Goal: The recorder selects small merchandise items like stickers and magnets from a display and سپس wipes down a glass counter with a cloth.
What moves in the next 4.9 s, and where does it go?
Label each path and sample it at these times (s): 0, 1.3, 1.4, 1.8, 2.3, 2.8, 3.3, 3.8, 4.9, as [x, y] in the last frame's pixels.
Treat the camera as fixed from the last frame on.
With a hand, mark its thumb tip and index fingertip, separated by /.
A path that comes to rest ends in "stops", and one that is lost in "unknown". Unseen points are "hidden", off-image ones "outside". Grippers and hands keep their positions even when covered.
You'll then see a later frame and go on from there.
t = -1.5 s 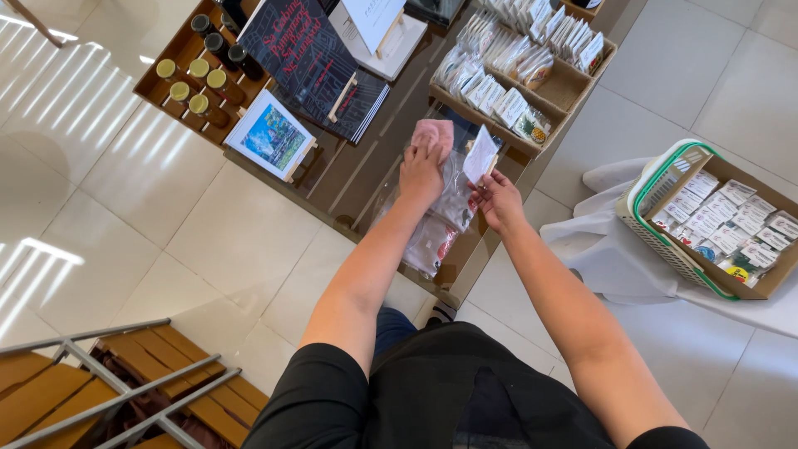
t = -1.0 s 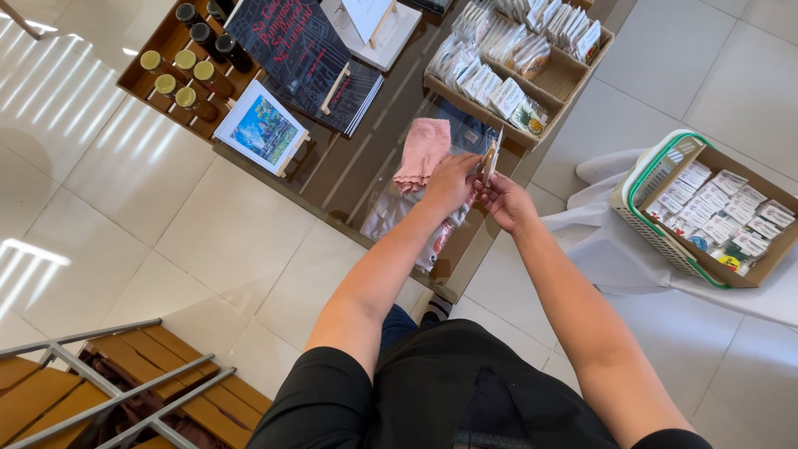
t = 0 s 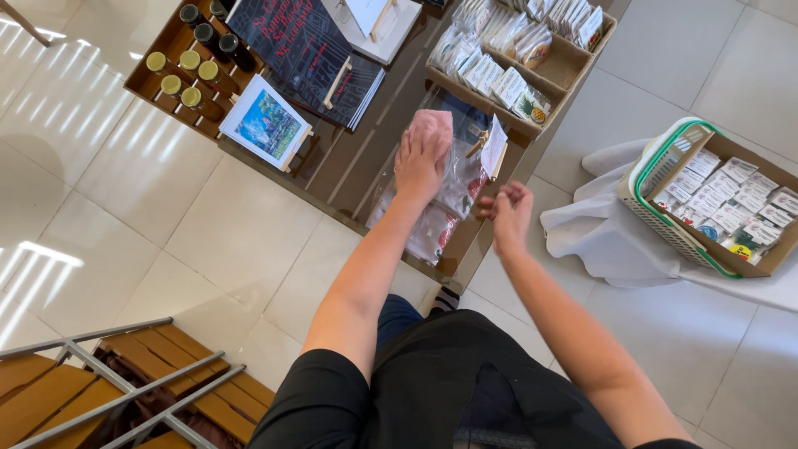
pink cleaning cloth: [430, 131] [423, 138] [410, 140] [390, 172] [340, 199] [253, 171] [277, 141] [299, 139] [353, 238]
blue picture on wooden easel: [267, 123] [267, 123] [267, 123] [267, 123] [267, 123] [267, 123] [291, 141] [270, 144] [380, 188]
left hand: [445, 159]/[437, 136] [421, 171]/[427, 143] [408, 174]/[412, 144] [381, 198]/[393, 181] [329, 225]/[342, 208] [247, 200]/[250, 175] [270, 169]/[273, 142] [291, 171]/[299, 146] [336, 260]/[352, 247]
right hand: [503, 193]/[513, 184] [439, 200]/[444, 187] [442, 200]/[446, 188] [425, 204]/[428, 194] [408, 208]/[409, 201] [361, 181]/[360, 176] [345, 168]/[353, 157] [336, 171]/[338, 163] [412, 206]/[415, 204]

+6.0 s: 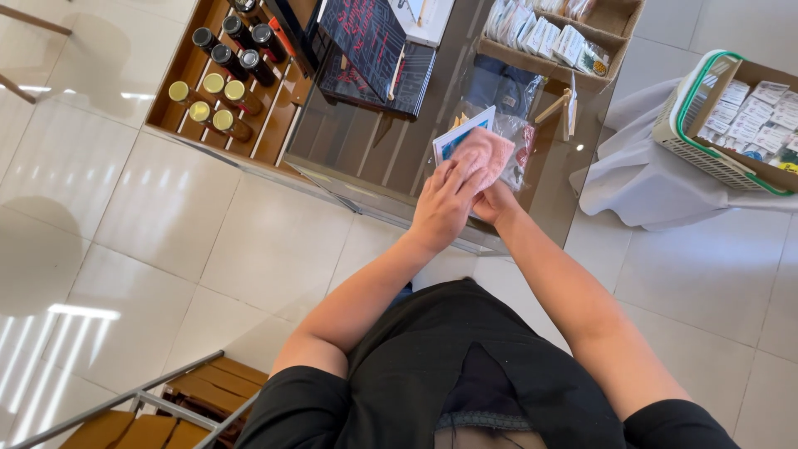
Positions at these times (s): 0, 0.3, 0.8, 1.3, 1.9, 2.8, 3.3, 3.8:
pink cleaning cloth: [483, 157] [476, 175] [403, 147] [402, 157] [411, 131] [417, 155] [436, 132] [439, 115]
blue picture on wooden easel: [464, 140] [452, 142] [450, 131] [447, 135] [449, 136] [483, 100] [485, 82] [482, 69]
left hand: [475, 184]/[489, 169] [458, 205]/[477, 187] [383, 172]/[395, 147] [380, 178]/[394, 159] [396, 151]/[411, 131] [415, 185]/[425, 165] [434, 164]/[445, 143] [435, 146]/[446, 125]
right hand: [466, 168]/[466, 163] [463, 167]/[464, 161] [472, 160]/[475, 156] [474, 164]/[474, 155] [477, 164]/[474, 157] [486, 131]/[489, 129] [486, 109]/[489, 106] [485, 96]/[490, 92]

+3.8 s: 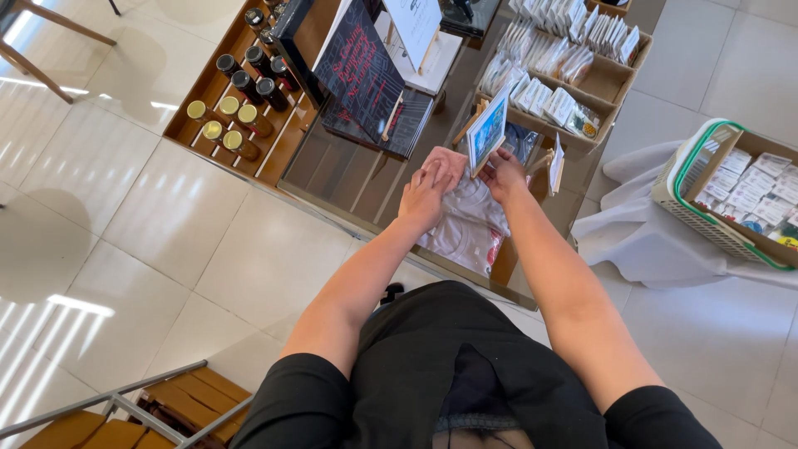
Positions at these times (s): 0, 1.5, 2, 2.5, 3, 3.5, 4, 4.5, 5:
pink cleaning cloth: [444, 168] [515, 232] [548, 245] [541, 246] [485, 225] [412, 192] [401, 189] [393, 179] [381, 191]
blue picture on wooden easel: [487, 131] [505, 141] stops
left hand: [437, 197]/[450, 177] [518, 262]/[520, 242] [545, 280]/[558, 259] [532, 279]/[547, 262] [476, 258]/[492, 240] [403, 219]/[416, 203] [396, 215]/[406, 198] [383, 200]/[397, 189] [379, 218]/[388, 199]
right hand: [493, 150]/[498, 146] [554, 241]/[551, 231] [570, 247]/[567, 241] [555, 248]/[555, 236] [501, 228]/[501, 217] [449, 203]/[451, 194] [444, 214]/[453, 204] [449, 218]/[456, 209] [436, 213]/[440, 208]

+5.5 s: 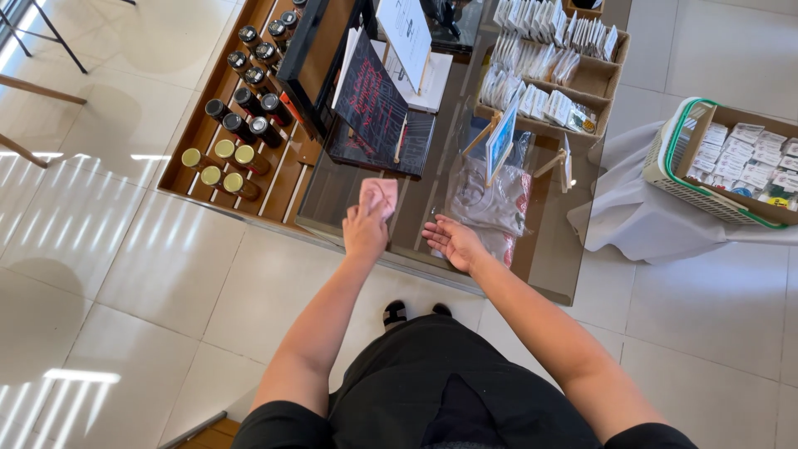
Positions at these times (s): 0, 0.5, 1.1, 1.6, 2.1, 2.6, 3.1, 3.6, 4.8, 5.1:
pink cleaning cloth: [378, 198] [427, 209] [409, 199] [334, 178] [323, 156] [327, 164] [318, 171] [363, 199] [446, 199] [451, 192]
left hand: [382, 225]/[385, 205] [434, 241]/[435, 219] [408, 222]/[410, 209] [332, 195]/[335, 182] [320, 178]/[330, 160] [323, 181]/[340, 170] [323, 197]/[326, 176] [377, 224]/[380, 204] [459, 222]/[458, 199] [460, 215]/[461, 189]
right hand: [440, 221]/[438, 216] [457, 205]/[456, 198] [435, 203]/[432, 192] [388, 203]/[386, 194] [374, 201]/[375, 192] [375, 205]/[375, 198] [389, 206]/[387, 200] [431, 214]/[431, 206] [498, 224]/[497, 215] [502, 235]/[499, 226]

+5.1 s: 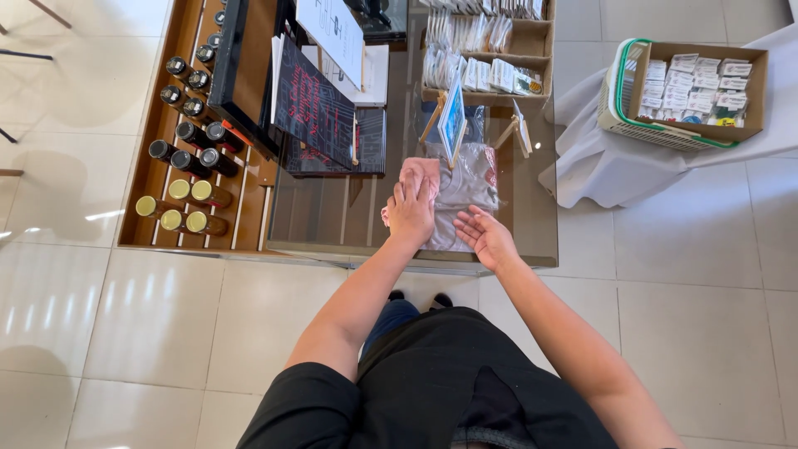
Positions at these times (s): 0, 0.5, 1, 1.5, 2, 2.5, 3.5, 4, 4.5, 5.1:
pink cleaning cloth: [418, 182] [409, 189] [436, 213] [468, 205] [503, 184] [499, 161] [478, 204] [446, 204] [443, 188] [473, 175]
left hand: [432, 203]/[427, 177] [418, 213]/[417, 189] [437, 237]/[447, 219] [459, 229]/[476, 214] [500, 209]/[513, 192] [500, 186]/[508, 166] [473, 229]/[483, 211] [439, 229]/[451, 210] [438, 212]/[451, 194] [466, 200]/[480, 181]
right hand: [478, 215]/[473, 205] [460, 210]/[458, 201] [479, 234]/[479, 226] [521, 233]/[522, 225] [536, 226]/[536, 219] [547, 224]/[546, 215] [527, 214]/[526, 207] [485, 209]/[484, 201] [482, 214]/[483, 206] [508, 219]/[512, 212]

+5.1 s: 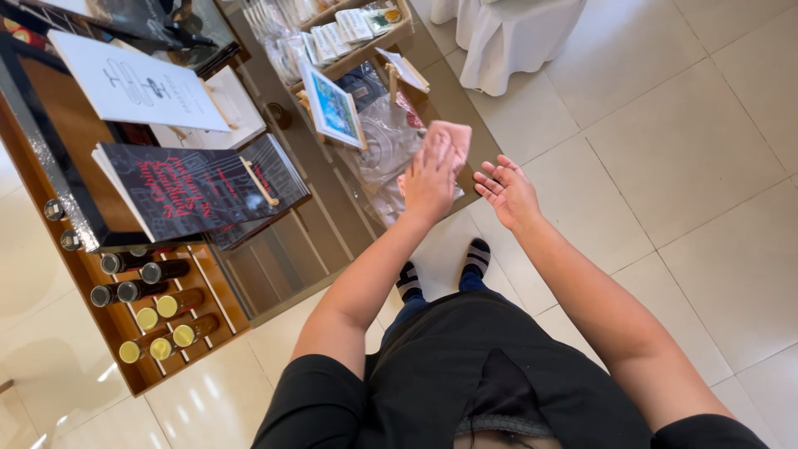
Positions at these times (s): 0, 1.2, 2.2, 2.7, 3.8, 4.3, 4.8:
pink cleaning cloth: [445, 147] [482, 127] [448, 197] [402, 209] [279, 285] [313, 255] [362, 219]
left hand: [453, 174]/[455, 148] [491, 153]/[491, 127] [462, 220]/[459, 198] [415, 232]/[410, 209] [300, 299]/[285, 279] [334, 271]/[320, 249] [382, 237]/[371, 214]
right hand: [502, 168]/[502, 159] [532, 154]/[527, 149] [486, 181]/[480, 177] [435, 209]/[430, 204] [352, 257]/[348, 252] [373, 236]/[368, 232] [406, 199]/[400, 197]

